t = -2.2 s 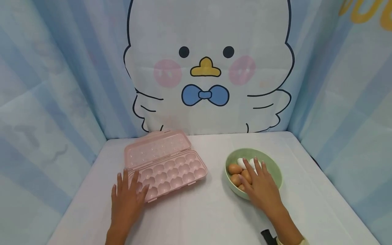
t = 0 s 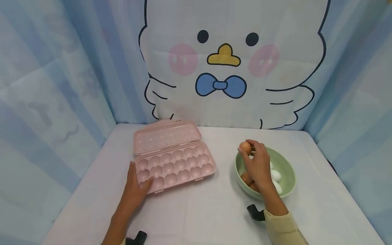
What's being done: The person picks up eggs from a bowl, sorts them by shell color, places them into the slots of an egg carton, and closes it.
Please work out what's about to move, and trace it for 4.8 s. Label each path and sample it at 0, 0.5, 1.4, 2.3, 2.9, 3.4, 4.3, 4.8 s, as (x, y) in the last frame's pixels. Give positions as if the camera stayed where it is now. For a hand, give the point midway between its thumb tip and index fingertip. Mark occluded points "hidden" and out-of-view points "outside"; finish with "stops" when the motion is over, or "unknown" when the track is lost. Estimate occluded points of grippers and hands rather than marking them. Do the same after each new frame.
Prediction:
brown egg: (245, 148) (219, 142) (200, 146) stops
brown egg: (251, 175) (251, 175) (251, 175) (251, 175) (251, 175) (251, 175) (255, 171) (257, 165)
right hand: (243, 145) (219, 140) (200, 145) (200, 144) (229, 143) (256, 167) (254, 170) (257, 164)

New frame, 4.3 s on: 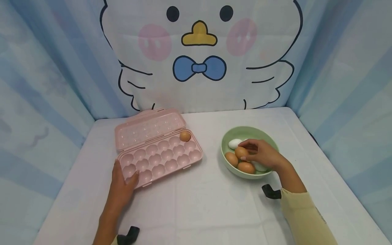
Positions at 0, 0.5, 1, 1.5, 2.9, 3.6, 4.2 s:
brown egg: (241, 153) (242, 148) (245, 145) (229, 135) (182, 130) (175, 141) (175, 142)
right hand: (240, 153) (242, 147) (243, 145) (226, 134) (182, 129) (173, 141) (173, 140)

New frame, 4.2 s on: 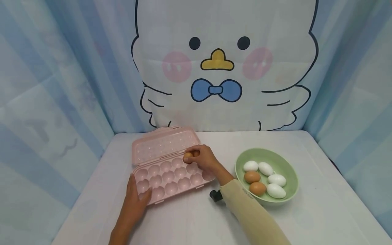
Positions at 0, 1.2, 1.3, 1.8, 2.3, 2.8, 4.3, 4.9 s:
brown egg: (252, 177) (252, 177) (252, 177) (252, 177) (252, 177) (247, 182) (239, 166) (204, 155)
right hand: (186, 156) (221, 164) (231, 164) (259, 169) (257, 173) (247, 174) (239, 166) (205, 155)

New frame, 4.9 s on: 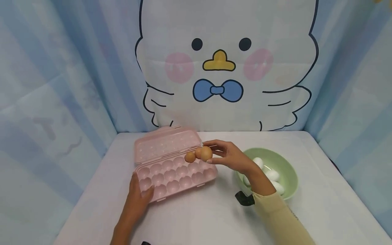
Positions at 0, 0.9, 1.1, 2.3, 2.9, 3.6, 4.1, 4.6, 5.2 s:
brown egg: (206, 154) (180, 151) (179, 155) (178, 161) stops
right hand: (207, 153) (181, 150) (180, 155) (180, 153) (201, 157) (236, 164) (254, 174) (260, 181) (258, 187)

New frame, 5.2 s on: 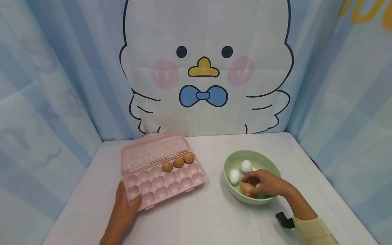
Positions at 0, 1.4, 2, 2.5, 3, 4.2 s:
brown egg: (247, 189) (250, 167) (224, 159) (193, 157) (176, 158) (158, 162)
right hand: (245, 188) (248, 167) (223, 157) (192, 156) (175, 157) (158, 162)

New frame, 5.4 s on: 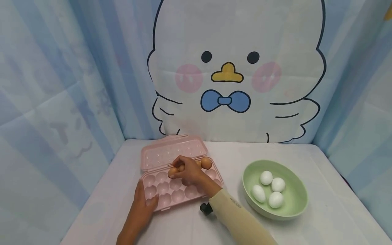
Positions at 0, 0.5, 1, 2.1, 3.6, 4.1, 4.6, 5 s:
white egg: (266, 178) (266, 178) (266, 178) (266, 178) (262, 179) (261, 169) (235, 165) (216, 164)
right hand: (174, 170) (177, 165) (194, 161) (269, 172) (262, 178) (261, 168) (236, 165) (217, 164)

